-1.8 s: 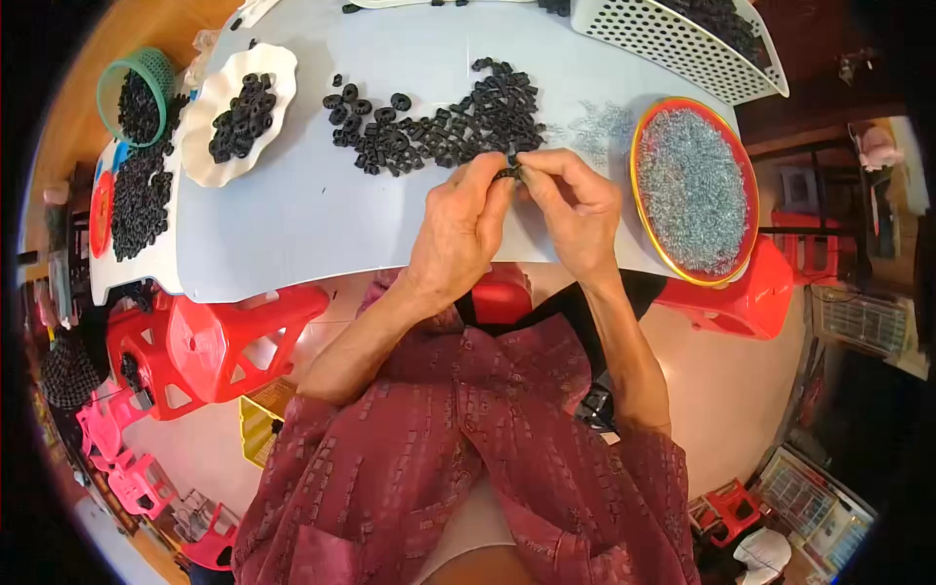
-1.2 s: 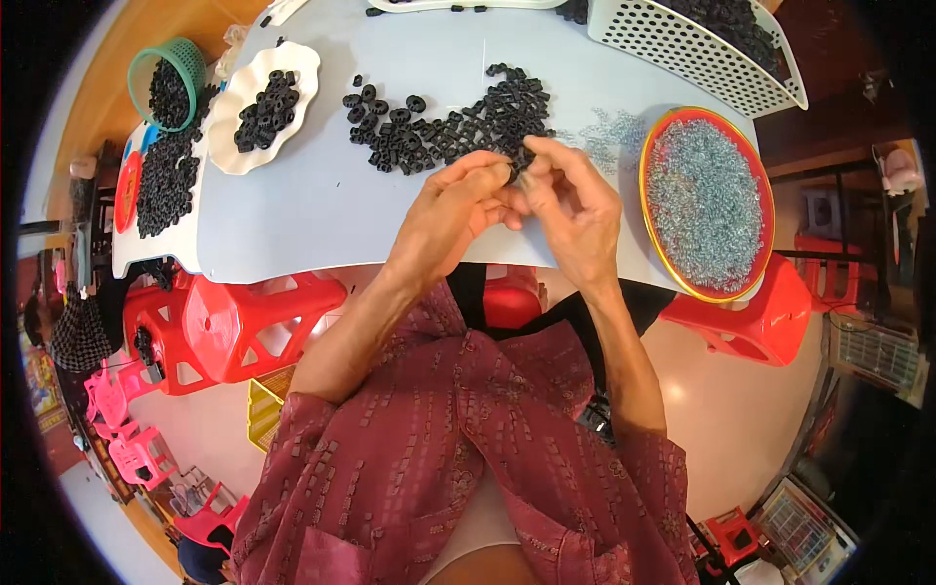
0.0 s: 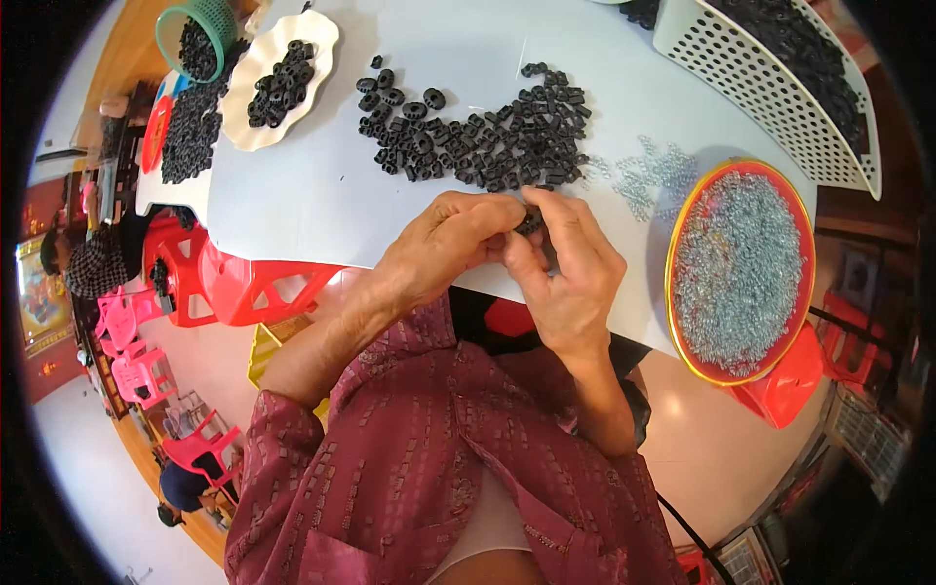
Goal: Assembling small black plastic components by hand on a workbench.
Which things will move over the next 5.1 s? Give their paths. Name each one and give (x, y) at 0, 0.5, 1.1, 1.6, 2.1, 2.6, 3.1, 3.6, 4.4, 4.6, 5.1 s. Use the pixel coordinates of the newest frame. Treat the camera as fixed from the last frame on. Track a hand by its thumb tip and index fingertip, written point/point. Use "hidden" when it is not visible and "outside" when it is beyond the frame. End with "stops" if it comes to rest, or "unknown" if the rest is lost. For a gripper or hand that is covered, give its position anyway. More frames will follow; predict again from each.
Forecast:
black plastic ring piece: (529, 221) (628, 131) hidden hidden hidden hidden hidden hidden hidden hidden hidden
black plastic ring piece: (434, 99) (434, 99) (434, 99) (455, 128) (489, 194) stops
left hand: (505, 205)/(520, 237) (485, 171)/(528, 223) (460, 196)/(497, 224) (445, 189)/(461, 167) (489, 207)/(497, 183) (479, 203)/(494, 187) stops
right hand: (515, 235)/(532, 193) (610, 142)/(625, 110) (487, 92)/(469, 58) (474, 142)/(463, 122) (502, 200)/(502, 201) (578, 78)/(570, 60) (546, 72)/(544, 64) (560, 218)/(564, 203) (620, 155)/(624, 145) (637, 142)/(637, 130) (651, 93)/(638, 65)

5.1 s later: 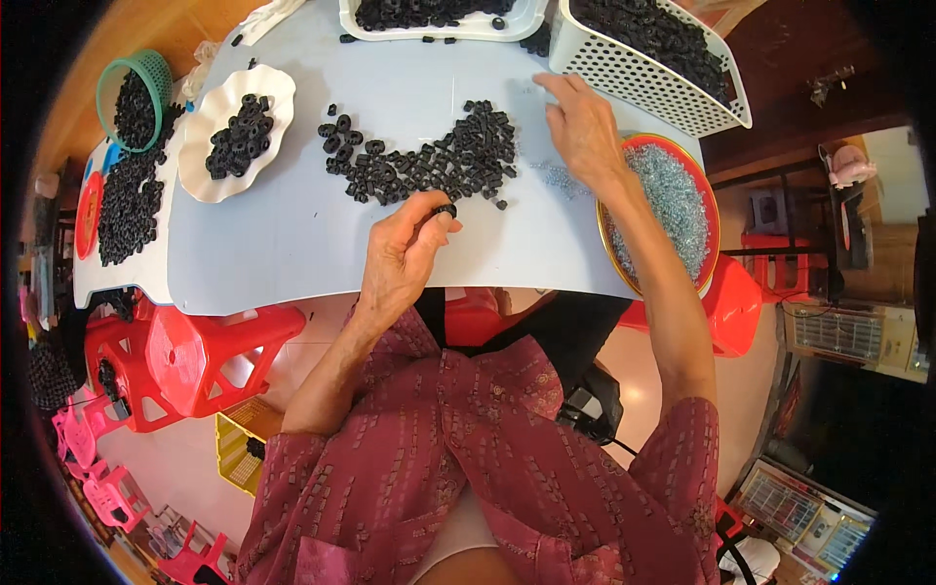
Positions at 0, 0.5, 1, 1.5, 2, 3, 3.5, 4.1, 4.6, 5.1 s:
black plastic ring piece: (445, 211) (446, 206) (449, 212) (452, 210) (452, 203) (477, 216) (477, 212) (475, 214) (484, 219) (482, 218)
left hand: (443, 219)/(448, 206) (444, 218)/(449, 204) (447, 222)/(450, 210) (452, 222)/(453, 207) (446, 212)/(456, 200) (464, 217)/(483, 212) (466, 212)/(485, 207) (462, 218)/(480, 209) (470, 223)/(490, 217) (470, 220)/(487, 216)
right hand: (553, 105)/(540, 85) (536, 108)/(535, 100) (484, 90)/(475, 72) (436, 101)/(432, 93) (478, 191)/(475, 189) (497, 206)/(488, 195) (489, 212)/(481, 201) (510, 218)/(506, 200) (502, 236)/(486, 217) (499, 230)/(487, 208)

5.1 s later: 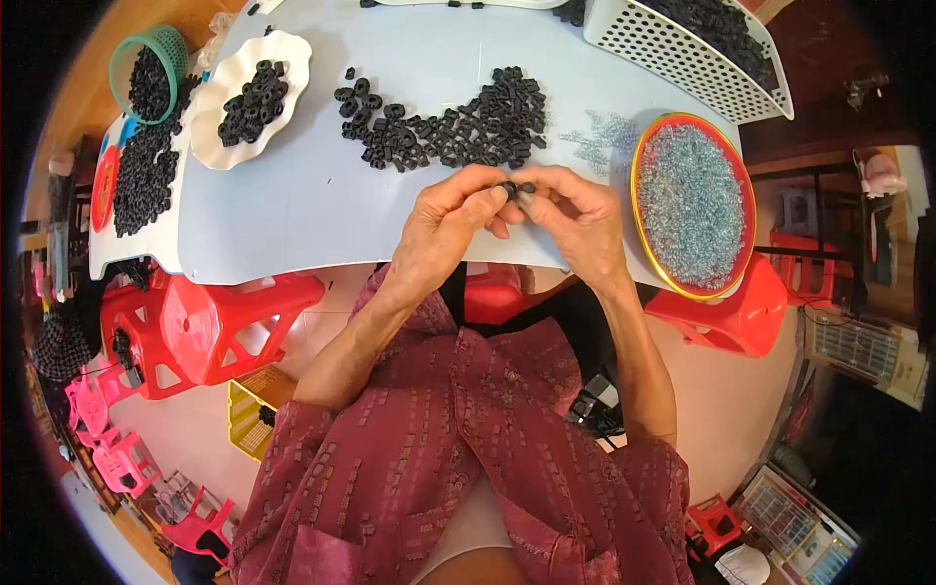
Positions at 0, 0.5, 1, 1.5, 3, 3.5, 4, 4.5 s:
black plastic ring piece: (507, 190) (503, 186) (516, 185) (525, 187) (518, 180) (527, 192) (527, 195) (573, 129)
left hand: (494, 191)/(513, 188) (491, 189)/(509, 184) (507, 196)/(517, 181) (512, 192)/(524, 184) (500, 177)/(518, 180) (518, 187)/(527, 211) (515, 179)/(523, 212) (491, 164)/(515, 206)
right hand: (525, 204)/(513, 180) (529, 197)/(516, 171) (524, 203)/(514, 181) (541, 192)/(534, 174) (521, 202)/(533, 162) (515, 206)/(528, 170) (513, 206)/(523, 176) (557, 146)/(570, 108)

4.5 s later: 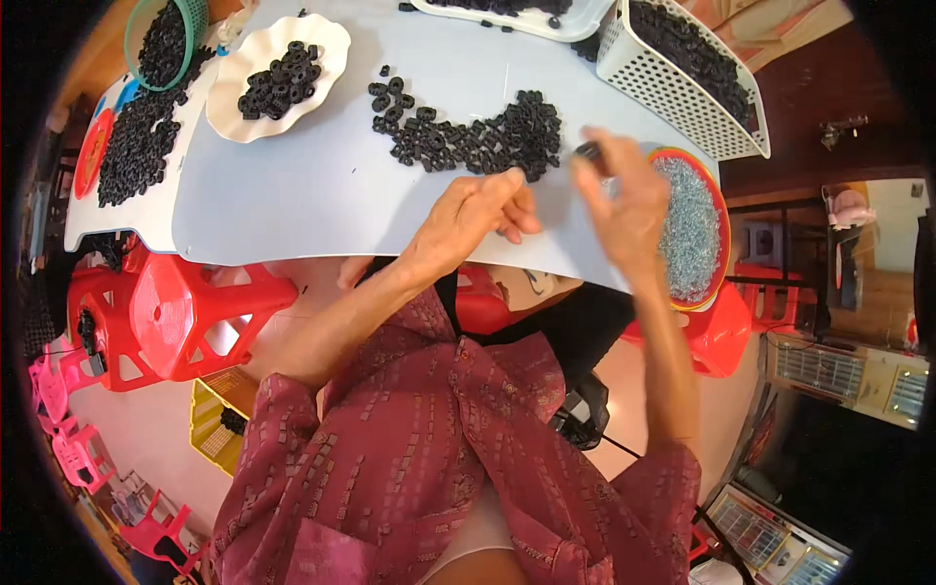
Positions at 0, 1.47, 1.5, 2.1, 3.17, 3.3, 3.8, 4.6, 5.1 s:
black plastic ring piece: (426, 113) (499, 201) (501, 198) (516, 187) (512, 173) (504, 173) (522, 190) (508, 170) (508, 175)
left hand: (516, 174)/(528, 216) (498, 214)/(506, 186) (501, 213)/(506, 187) (510, 200)/(518, 186) (503, 177)/(518, 173) (500, 182)/(514, 176) (516, 205)/(530, 195) (494, 175)/(513, 170) (497, 178)/(513, 172)
right hand: (573, 165)/(589, 133) (518, 203)/(510, 190) (521, 202)/(515, 189) (570, 141)/(567, 131) (526, 168)/(523, 156) (521, 173)/(516, 164) (473, 114)/(466, 104) (529, 183)/(531, 168) (530, 189)/(526, 181)

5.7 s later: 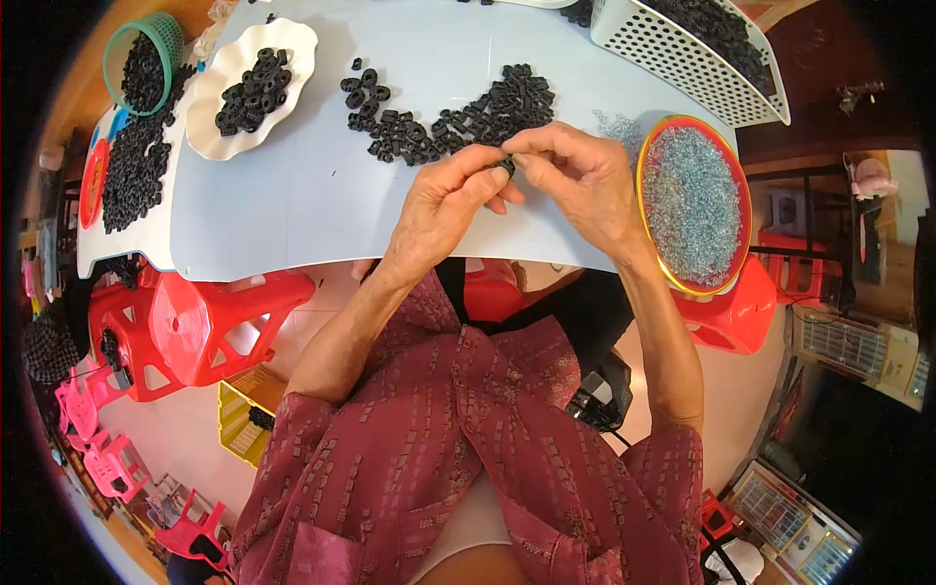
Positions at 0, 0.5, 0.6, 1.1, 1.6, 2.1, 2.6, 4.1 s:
black plastic ring piece: (506, 168) (499, 162) (499, 165) (504, 158) (508, 156) (505, 165) (519, 153) hidden
left hand: (498, 172)/(515, 166) (496, 171)/(511, 162) (499, 175)/(510, 163) (494, 165)/(507, 167) (483, 157)/(502, 167) (484, 157)/(498, 184) (473, 145)/(505, 188) (499, 211)/(508, 206)
right hand: (527, 163)/(514, 153) (519, 161)/(512, 150) (520, 164)/(512, 153) (519, 165)/(511, 145) (494, 179)/(506, 134) (499, 177)/(502, 141) (510, 166)/(517, 130) (458, 82)/(446, 70)

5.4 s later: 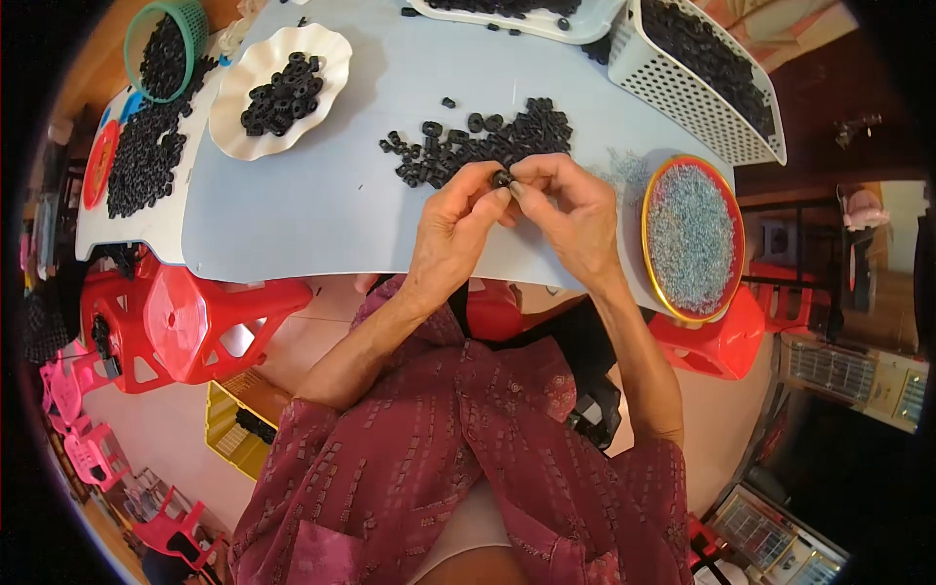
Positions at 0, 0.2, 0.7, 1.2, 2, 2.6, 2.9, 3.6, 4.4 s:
black plastic ring piece: (500, 180) (521, 194) (515, 202) (518, 208) (518, 209) (520, 210) (522, 211) (520, 210) (518, 204)
left hand: (502, 194)/(510, 182) (514, 209)/(518, 188) (512, 214)/(518, 199) (515, 219)/(520, 205) (514, 221)/(520, 204) (515, 222)/(522, 207) (516, 223)/(521, 209) (514, 222)/(520, 205) (512, 215)/(520, 202)
right hand: (517, 191)/(515, 177) (537, 210)/(538, 202) (551, 204)/(555, 199) (593, 166)/(592, 156) (595, 158)/(593, 153) (593, 161)/(590, 152) (596, 166)/(591, 158) (589, 155)/(584, 141) (542, 205)/(545, 198)

